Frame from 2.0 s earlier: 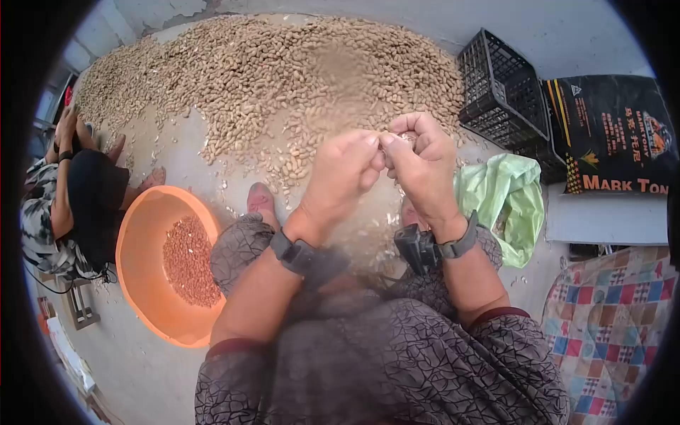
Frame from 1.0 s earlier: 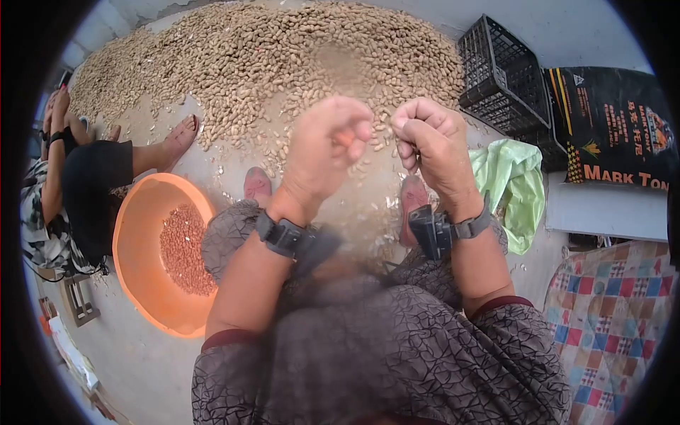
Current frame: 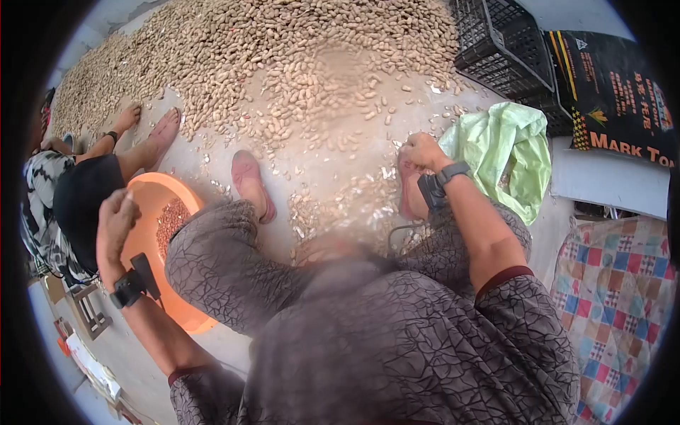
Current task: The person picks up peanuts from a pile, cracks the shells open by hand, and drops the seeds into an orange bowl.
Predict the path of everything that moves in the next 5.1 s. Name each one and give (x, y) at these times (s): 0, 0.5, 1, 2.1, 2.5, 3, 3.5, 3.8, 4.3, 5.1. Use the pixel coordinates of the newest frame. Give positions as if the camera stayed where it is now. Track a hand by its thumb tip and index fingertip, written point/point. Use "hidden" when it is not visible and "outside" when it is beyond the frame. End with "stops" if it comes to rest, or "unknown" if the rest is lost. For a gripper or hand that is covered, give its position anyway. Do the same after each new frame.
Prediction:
handful of peanut pods: hidden hidden hidden (392, 115) (382, 106) (385, 112) (376, 107) (342, 77) (294, 87) hidden
peanut pod: hidden hidden hidden hidden hidden hidden hidden hidden (272, 40) (334, 43)
left hand: (130, 192)/(137, 199) (303, 87)/(304, 85) (319, 112)/(319, 103) (275, 152)/(278, 130) (282, 152)/(286, 127) (284, 158)/(286, 130) (283, 144)/(287, 121) (267, 97)/(274, 66) (257, 58)/(264, 32) (326, 57)/(359, 37)
right hand: (403, 150)/(408, 152) (387, 121)/(393, 125) (387, 120)/(394, 120) (392, 104)/(391, 105) (384, 98)/(388, 102) (384, 99)/(384, 105) (374, 94)/(369, 98) (341, 56)/(325, 61) (277, 37)/(263, 57) (324, 52)/(306, 45)

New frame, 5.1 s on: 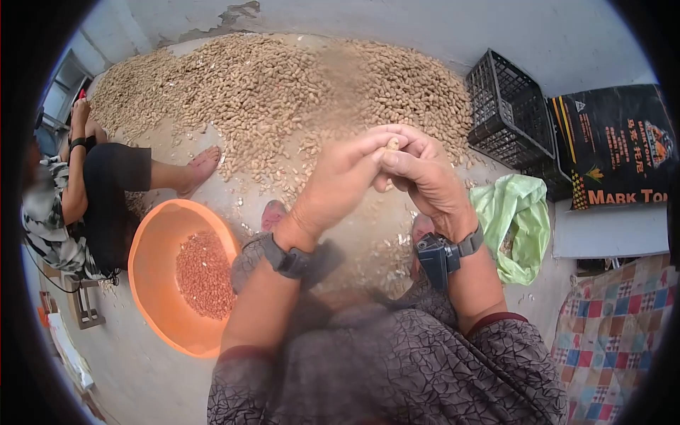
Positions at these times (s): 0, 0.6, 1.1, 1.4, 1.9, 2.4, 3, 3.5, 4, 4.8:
peanut pod: (392, 146) (407, 172) (415, 168) (420, 165) (419, 155) (406, 153) (405, 142) (396, 145) (397, 148) (392, 147)
left hand: (386, 155)/(406, 142) (410, 181)/(421, 167) (423, 182)/(432, 182) (424, 170)/(437, 160) (423, 179)/(434, 148) (404, 155)/(423, 150) (403, 145)/(413, 132) (391, 142)/(407, 138) (385, 131)/(402, 142) (383, 143)/(390, 153)
right hand: (388, 154)/(373, 142) (405, 155)/(394, 158) (419, 158)/(412, 165) (423, 144)/(413, 153) (410, 164)/(404, 157) (398, 162)/(403, 158) (412, 152)/(407, 153) (406, 145)/(403, 156) (411, 135)/(405, 146) (401, 154)/(406, 158)

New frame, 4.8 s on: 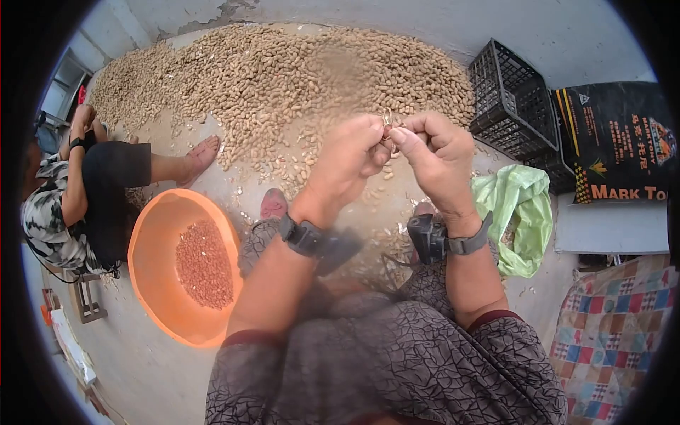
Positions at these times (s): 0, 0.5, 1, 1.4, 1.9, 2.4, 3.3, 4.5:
peanut pod: (388, 129) (393, 133) (399, 134) (393, 139) (394, 142) hidden hidden hidden
left hand: (379, 125)/(386, 136) (381, 125)/(391, 137) (393, 144)/(402, 147) (394, 146)/(401, 147) (390, 148)/(407, 145) (362, 131)/(377, 125) (405, 168)/(402, 159) (380, 128)/(389, 137)
right hand: (396, 135)/(402, 140) (406, 136)/(406, 140) (403, 136)/(404, 138) (394, 144)/(397, 144) (399, 146)/(402, 150) (400, 157)/(396, 170) (406, 124)/(394, 153) (403, 127)/(394, 133)

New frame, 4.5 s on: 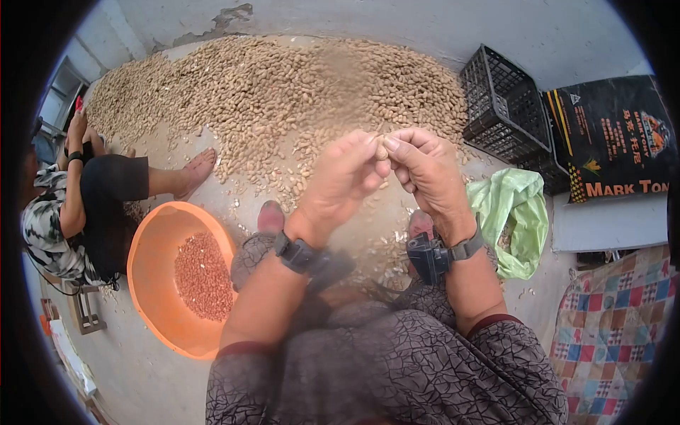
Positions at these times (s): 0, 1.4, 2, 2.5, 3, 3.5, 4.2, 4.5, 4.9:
peanut pod: (381, 148) hidden hidden (402, 145) (390, 142) (391, 139) (380, 142) (377, 154) (374, 157)
left hand: (373, 140)/(382, 149) (398, 146)/(414, 146) (399, 148)/(418, 142) (381, 157)/(413, 143) (376, 133)/(393, 137) (384, 139)/(399, 135) (369, 141)/(384, 143) (369, 154)/(370, 149) (367, 137)/(373, 152)
right hand: (394, 139)/(386, 144) (394, 150)/(377, 141) (403, 137)/(382, 142) (394, 152)/(380, 154) (385, 161)/(382, 150) (404, 137)/(398, 149) (385, 148)/(382, 154) (379, 158)/(379, 161) (375, 171)/(382, 166)

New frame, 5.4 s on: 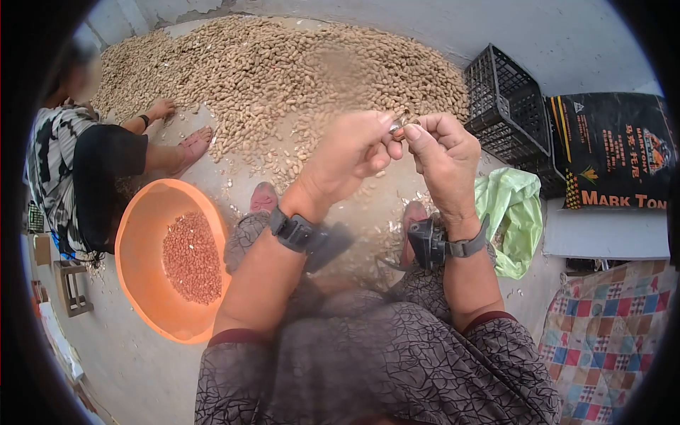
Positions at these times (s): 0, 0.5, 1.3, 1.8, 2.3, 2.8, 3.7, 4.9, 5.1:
peanut pod: hidden hidden hidden hidden hidden (402, 159) (408, 135) (401, 150) (408, 149)
left hand: (385, 115)/(392, 133) (400, 143)/(400, 151) (374, 161)/(384, 163) (385, 201)/(379, 209) (401, 168)/(402, 177) (406, 160)/(411, 160) (388, 138)/(403, 134) (398, 139)/(413, 145) (403, 138)/(417, 152)
right hand: (411, 131)/(411, 132) (408, 135)/(402, 142) (421, 147)/(425, 158) (394, 194)/(394, 198) (407, 141)/(387, 176) (420, 125)/(385, 141) (422, 136)/(412, 137) (392, 159)/(391, 138) (397, 153)/(391, 144)

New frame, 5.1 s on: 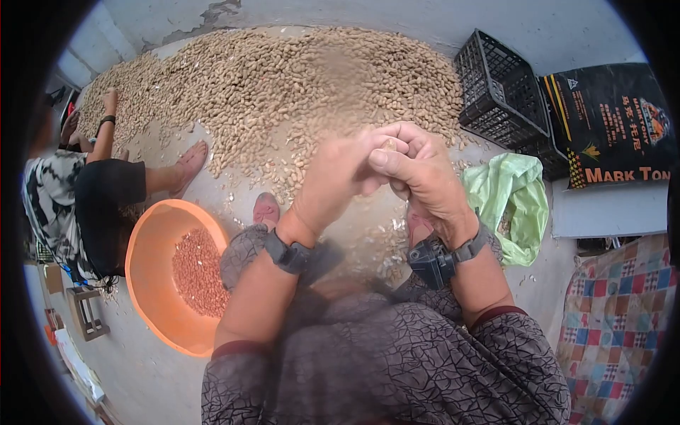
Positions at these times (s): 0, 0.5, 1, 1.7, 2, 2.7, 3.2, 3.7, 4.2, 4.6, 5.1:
peanut pod: (388, 147) (389, 140) (370, 128) (372, 132) (370, 134) (360, 140) (362, 134) (357, 144) hidden hidden hidden
left hand: (380, 136)/(400, 148) (391, 144)/(405, 154) (364, 125)/(391, 129) (362, 129)/(377, 133) (356, 125)/(373, 131) (346, 133)/(364, 134) (343, 124)/(360, 130) (355, 132)/(358, 149) (336, 121)/(350, 130) (380, 146)/(389, 151) (368, 139)/(372, 145)
right hand: (375, 153)/(369, 144) (377, 142)/(368, 134) (369, 137)/(370, 127) (377, 134)/(373, 145) (376, 137)/(372, 147) (367, 139)/(364, 144) (377, 131)/(366, 138) (355, 155)/(359, 147) (376, 154)/(379, 167) (394, 114)/(369, 147) (390, 122)/(374, 137)

